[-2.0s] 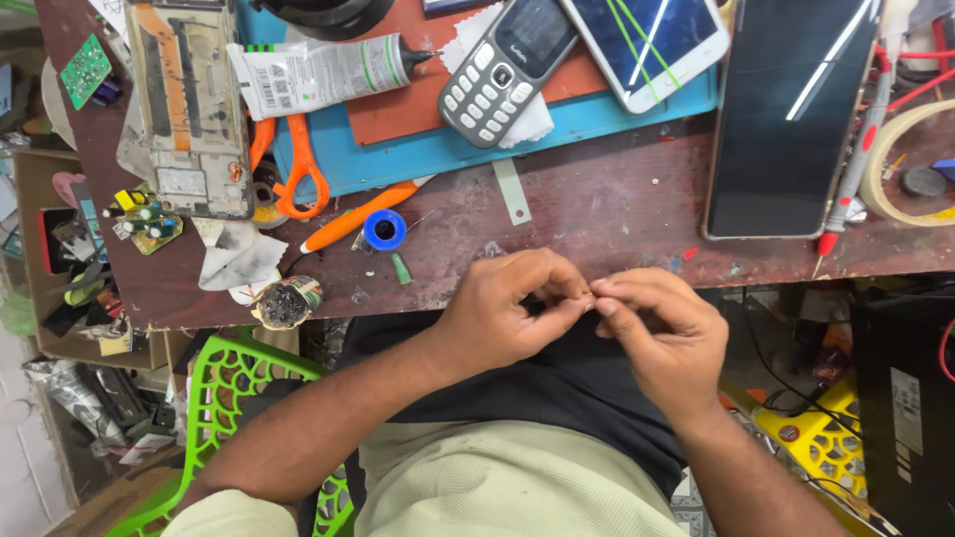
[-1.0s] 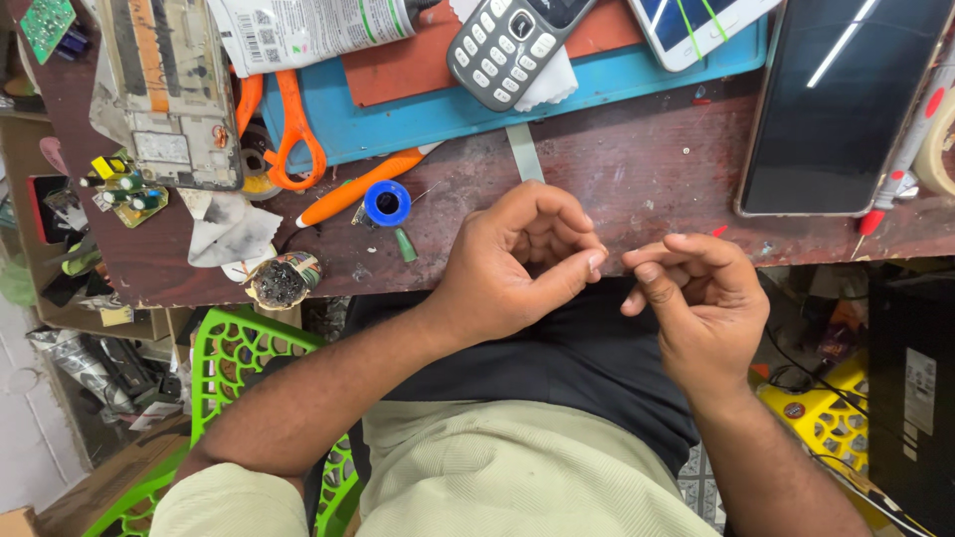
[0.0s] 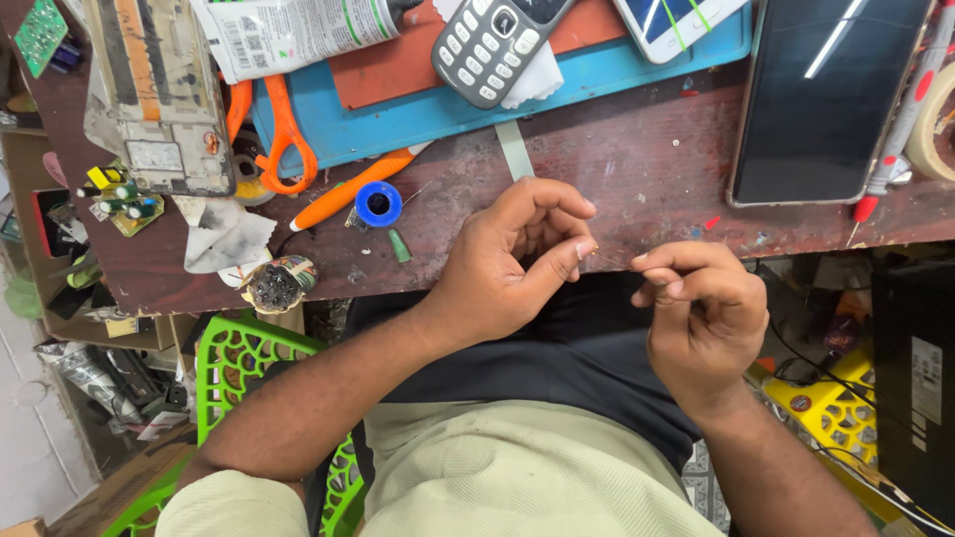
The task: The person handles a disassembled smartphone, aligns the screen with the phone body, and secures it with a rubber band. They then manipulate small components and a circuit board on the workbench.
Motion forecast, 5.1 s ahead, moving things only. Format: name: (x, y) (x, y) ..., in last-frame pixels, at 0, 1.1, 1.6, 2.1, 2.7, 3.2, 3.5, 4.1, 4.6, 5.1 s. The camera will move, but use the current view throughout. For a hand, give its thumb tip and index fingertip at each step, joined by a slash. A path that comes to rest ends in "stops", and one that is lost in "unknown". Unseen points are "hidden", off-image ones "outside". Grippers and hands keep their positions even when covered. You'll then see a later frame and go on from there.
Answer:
thin copper wire: (612, 260) (610, 269) (609, 275) (598, 272) (614, 276) (619, 274) (616, 270) (607, 264) (604, 264) (592, 267)
left hand: (584, 249)/(584, 214) (595, 283)/(618, 240) (591, 276)/(608, 239) (581, 272)/(590, 228) (586, 286)/(609, 268) (596, 274)/(597, 259) (595, 265)/(596, 251) (574, 252)/(587, 238) (576, 255)/(588, 210) (572, 245)/(573, 189)
right hand: (661, 271)/(685, 281) (612, 269)/(626, 262) (620, 264)/(627, 269) (612, 264)/(614, 274) (618, 276)/(626, 278) (638, 269)/(643, 273) (634, 265)/(643, 269) (623, 266)/(633, 271) (622, 263)/(633, 274) (598, 276)/(611, 287)

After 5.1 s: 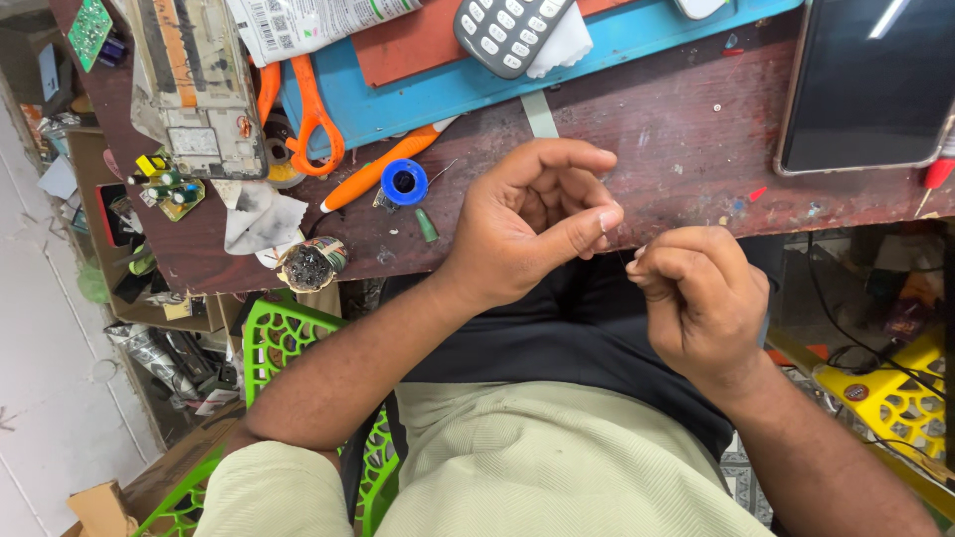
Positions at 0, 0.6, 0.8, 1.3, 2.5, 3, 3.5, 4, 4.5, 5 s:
thin copper wire: (627, 243) (666, 246) (664, 250) (651, 257) (640, 260) (649, 258) (644, 257) (632, 265) (636, 258) (629, 256)
left hand: (606, 219)/(606, 161) (614, 247)/(612, 147) (610, 258)/(620, 151) (596, 221)/(589, 120) (617, 262)/(646, 202) (635, 278)/(667, 203) (627, 256)/(641, 211) (625, 252)/(609, 236) (621, 247)/(596, 236) (616, 239)/(589, 228)
right hand: (633, 253)/(648, 264) (727, 244)/(742, 249) (737, 245)/(754, 244) (681, 264)/(694, 274) (637, 269)/(687, 221) (668, 261)/(726, 235) (661, 264)/(724, 237) (628, 269)/(672, 239) (647, 276)/(711, 230) (639, 264)/(698, 219)

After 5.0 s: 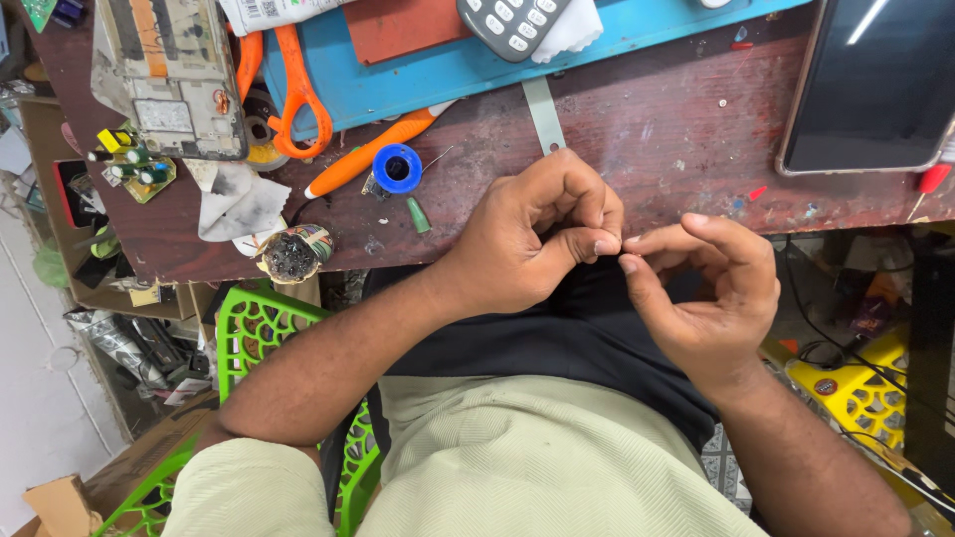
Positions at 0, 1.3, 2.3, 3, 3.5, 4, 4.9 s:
thin copper wire: (624, 252) (630, 256) (648, 271) (618, 244) (627, 241) (610, 248) (627, 222)
left hand: (613, 235)/(586, 223) (601, 233)/(575, 237) (582, 259)/(579, 261) (569, 244)/(553, 238) (567, 240)/(545, 237) (579, 232)/(542, 236) (573, 199)/(536, 208)
right hand: (632, 260)/(695, 216) (660, 267)/(751, 227) (688, 274)/(780, 234) (619, 268)/(646, 222) (644, 274)/(657, 214) (638, 276)/(626, 265) (678, 251)/(672, 228)

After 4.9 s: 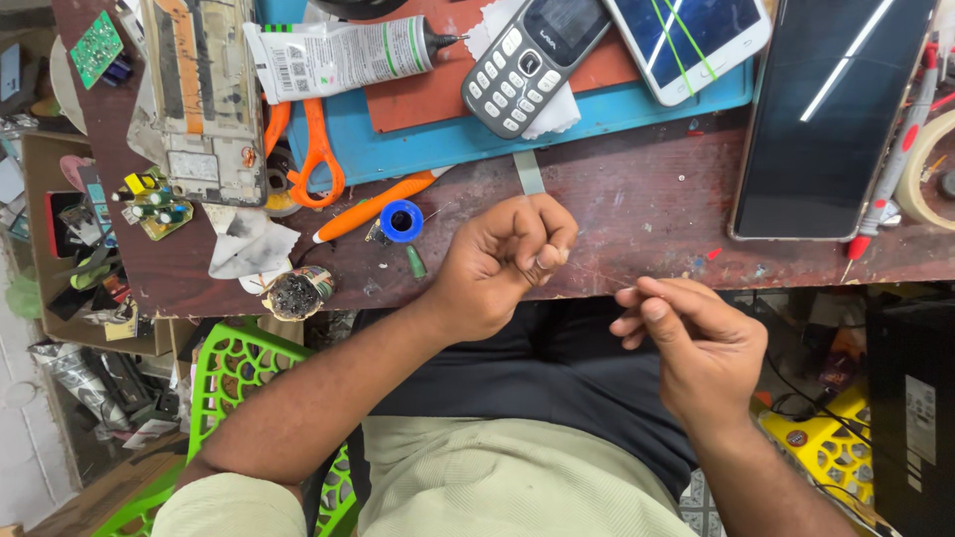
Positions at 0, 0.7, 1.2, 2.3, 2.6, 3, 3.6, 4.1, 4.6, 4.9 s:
thin copper wire: (604, 277) (612, 293) (580, 326) hidden hidden hidden hidden hidden hidden hidden
left hand: (556, 255)/(523, 262) (563, 258)/(524, 270) (484, 333)/(527, 325) (445, 241)/(487, 158) (697, 470)/(755, 440) (699, 465)/(739, 460) (614, 358)/(614, 336) (562, 350)/(559, 335) (553, 358)/(558, 330) (547, 325)/(541, 320)
right hand: (650, 306)/(645, 284) (651, 317)/(658, 313) (630, 330)/(641, 328) (700, 289)/(754, 253) (670, 318)/(690, 295) (742, 277)/(741, 379) (735, 291)/(604, 251) (585, 352)/(586, 327) (593, 327)/(581, 324) (606, 314)/(584, 313)

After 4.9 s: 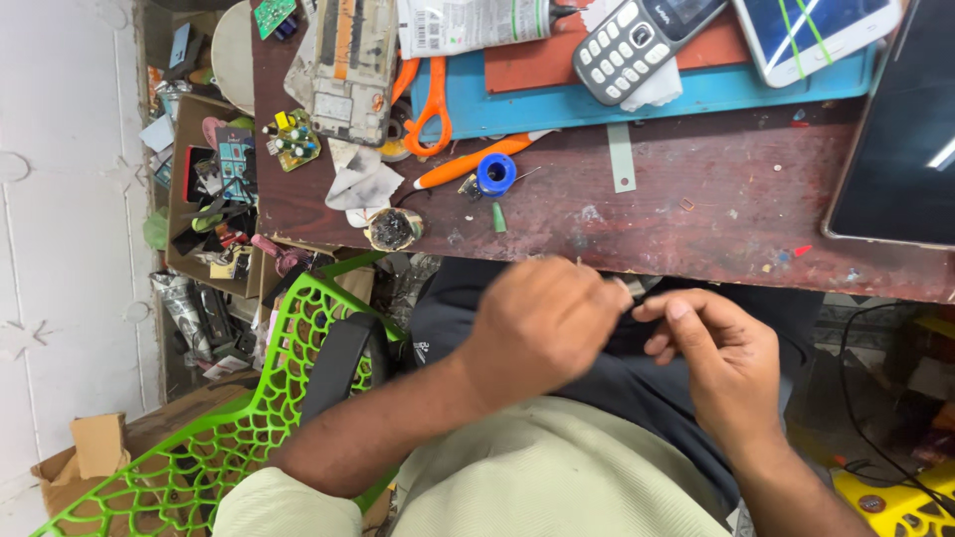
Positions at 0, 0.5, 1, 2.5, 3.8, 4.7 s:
left hand: (620, 293)/(615, 285) (526, 112)/(521, 139) (528, 113)/(529, 99) (519, 95)/(520, 94) (503, 111)/(524, 88) (520, 130)/(528, 91)
right hand: (677, 306)/(654, 303) (652, 323)/(641, 308) (660, 324)/(652, 311) (660, 322)/(652, 309) (648, 322)/(639, 313) (651, 329)/(643, 319)

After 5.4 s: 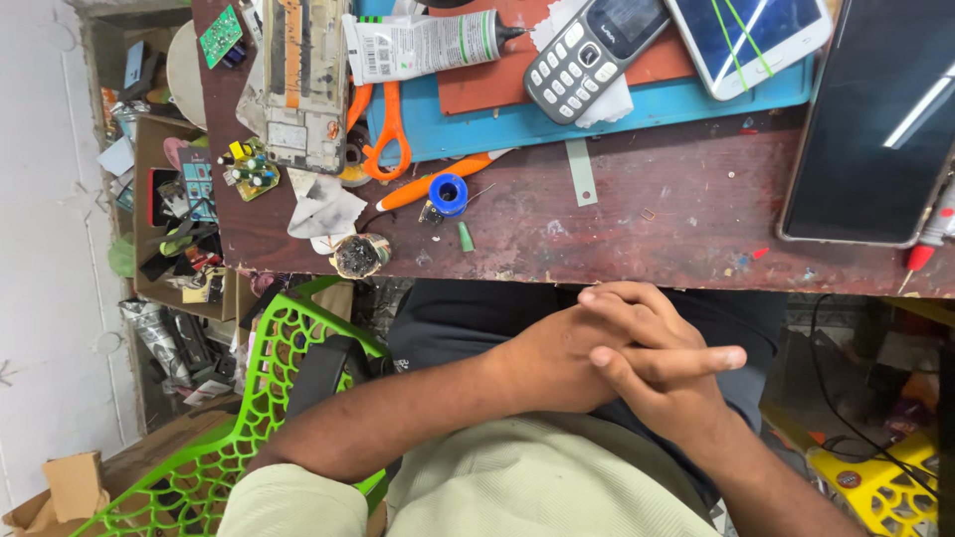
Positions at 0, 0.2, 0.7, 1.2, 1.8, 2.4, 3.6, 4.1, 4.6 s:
left hand: (646, 369)/(709, 368) (630, 379)/(693, 369) (654, 396)/(668, 384) (625, 397)/(669, 388) (524, 226)/(531, 188) (537, 204)/(537, 202) (529, 211)/(533, 200) (532, 208)/(534, 201) (574, 265)/(532, 259)
right hand: (592, 355)/(586, 300) (582, 349)/(574, 312) (627, 433)/(592, 324) (567, 363)/(576, 320) (626, 341)/(622, 330) (596, 339)/(598, 334) (597, 341)/(600, 335) (601, 338)/(604, 337) (611, 329)/(623, 291)

